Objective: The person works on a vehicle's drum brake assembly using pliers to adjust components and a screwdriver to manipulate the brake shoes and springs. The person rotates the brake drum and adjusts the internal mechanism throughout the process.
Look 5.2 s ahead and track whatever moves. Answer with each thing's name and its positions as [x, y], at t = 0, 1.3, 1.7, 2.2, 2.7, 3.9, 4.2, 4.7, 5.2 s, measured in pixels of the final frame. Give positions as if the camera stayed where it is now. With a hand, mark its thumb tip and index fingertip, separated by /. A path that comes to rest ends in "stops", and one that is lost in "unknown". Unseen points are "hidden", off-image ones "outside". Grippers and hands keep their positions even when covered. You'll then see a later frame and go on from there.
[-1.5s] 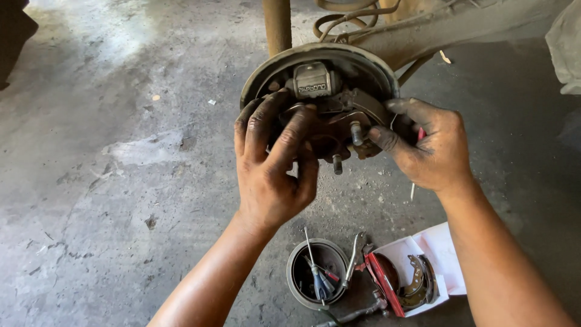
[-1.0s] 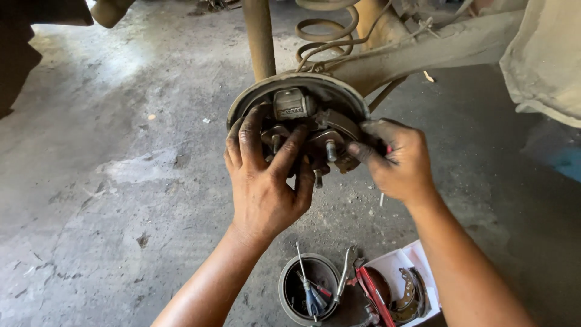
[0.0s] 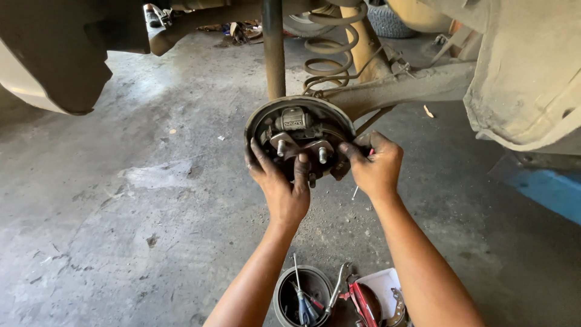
red-handled screwdriver: [370, 155] [390, 182] [363, 174] [364, 179] [337, 172] [302, 156] [296, 154] [299, 154] [323, 145]
left hand: [306, 157]/[253, 140] [348, 171]/[262, 137] [356, 156]/[280, 137] [353, 168]/[276, 139] [320, 153]/[269, 128] [265, 147]/[254, 127] [271, 140]/[261, 125] [265, 137]/[259, 124] [263, 139]/[256, 127]
right hand: [343, 145]/[354, 142] [393, 148]/[402, 152] [380, 146]/[384, 157] [371, 159]/[365, 175] [340, 180]/[333, 176] [301, 164]/[301, 170] [293, 160]/[292, 164] [296, 161]/[295, 165] [331, 156]/[332, 153]

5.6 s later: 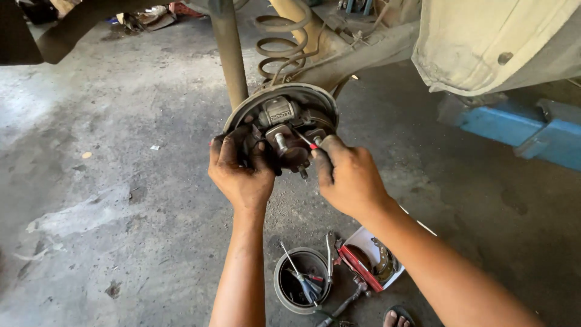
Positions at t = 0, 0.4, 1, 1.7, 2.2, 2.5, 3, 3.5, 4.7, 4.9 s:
red-handled screwdriver: [312, 146] [303, 144] [350, 133] [351, 131] [348, 141] [350, 139] [354, 131] [333, 150] [317, 140] [308, 145]
left hand: [259, 142]/[249, 131] [260, 142]/[249, 134] [261, 140]/[249, 134] [262, 145]/[250, 141] [260, 148]/[248, 153] [266, 140]/[230, 130] [263, 139]/[240, 116] [284, 138]/[231, 104] [259, 137]/[233, 110] [258, 136]/[235, 110]
right hand: [318, 157]/[319, 156] [303, 156]/[306, 156] [340, 145]/[341, 120] [345, 143]/[340, 116] [344, 149]/[342, 134] [342, 140]/[342, 123] [332, 136]/[338, 125] [335, 163]/[332, 150] [323, 145]/[321, 143] [315, 158]/[307, 151]

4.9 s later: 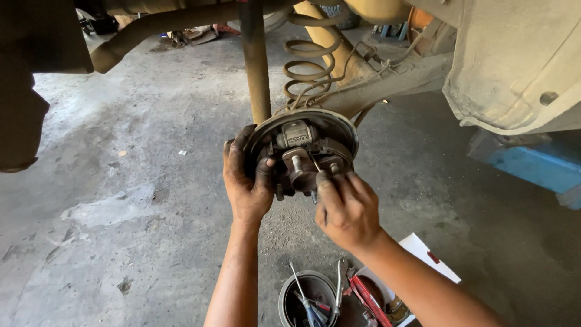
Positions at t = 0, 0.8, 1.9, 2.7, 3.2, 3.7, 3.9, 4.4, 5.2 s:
red-handled screwdriver: [320, 170] [317, 177] [314, 172] [310, 178] [313, 174] [296, 164] [298, 167] [304, 172] [331, 285]
left hand: [269, 157]/[250, 129] [281, 165]/[251, 124] [275, 162]/[248, 136] [269, 170]/[260, 153] [283, 162]/[262, 148] [269, 165]/[260, 153] [266, 168]/[261, 152] [266, 169]/[261, 149] [272, 180]/[260, 180]
right hand: [325, 184]/[318, 176] [316, 183]/[316, 176] [321, 190]/[312, 178] [315, 192]/[311, 190] [319, 192]/[316, 189] [282, 180]/[288, 190] [275, 184]/[284, 190] [311, 190]/[310, 198] [344, 206]/[348, 208]

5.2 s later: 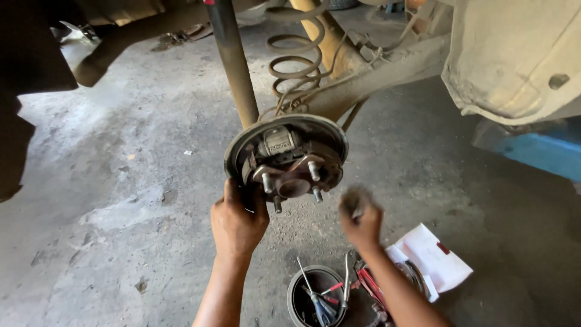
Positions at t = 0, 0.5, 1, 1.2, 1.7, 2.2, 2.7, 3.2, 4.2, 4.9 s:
red-handled screwdriver: [333, 288] [333, 288] [333, 288] [333, 288] [333, 288] [333, 288] [326, 292] [329, 278] [354, 173] [355, 159]
left hand: [258, 188]/[246, 189] [254, 190]/[242, 196] [286, 175]/[283, 180] [284, 173]/[281, 180] [281, 182]/[267, 189] [271, 184]/[240, 163] [271, 183]/[238, 158] [277, 186]/[245, 160] [275, 186]/[244, 159] [273, 183]/[243, 158]
right hand: [340, 205]/[344, 207] [330, 164]/[336, 157] [341, 165]/[337, 150] [342, 170]/[337, 155] [341, 167]/[339, 151] [356, 223]/[350, 225] [335, 290]/[333, 292] [371, 168]/[372, 172] [347, 162]/[348, 164] [342, 153]/[347, 153]

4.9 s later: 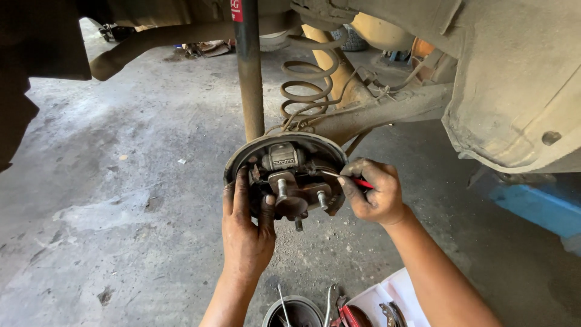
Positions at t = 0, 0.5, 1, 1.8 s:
red-handled screwdriver: [358, 182] [348, 193] [348, 196] [307, 205]
right hand: [341, 178]/[346, 179] [341, 183]/[341, 184] [337, 175]/[343, 175] [330, 205]/[327, 189]

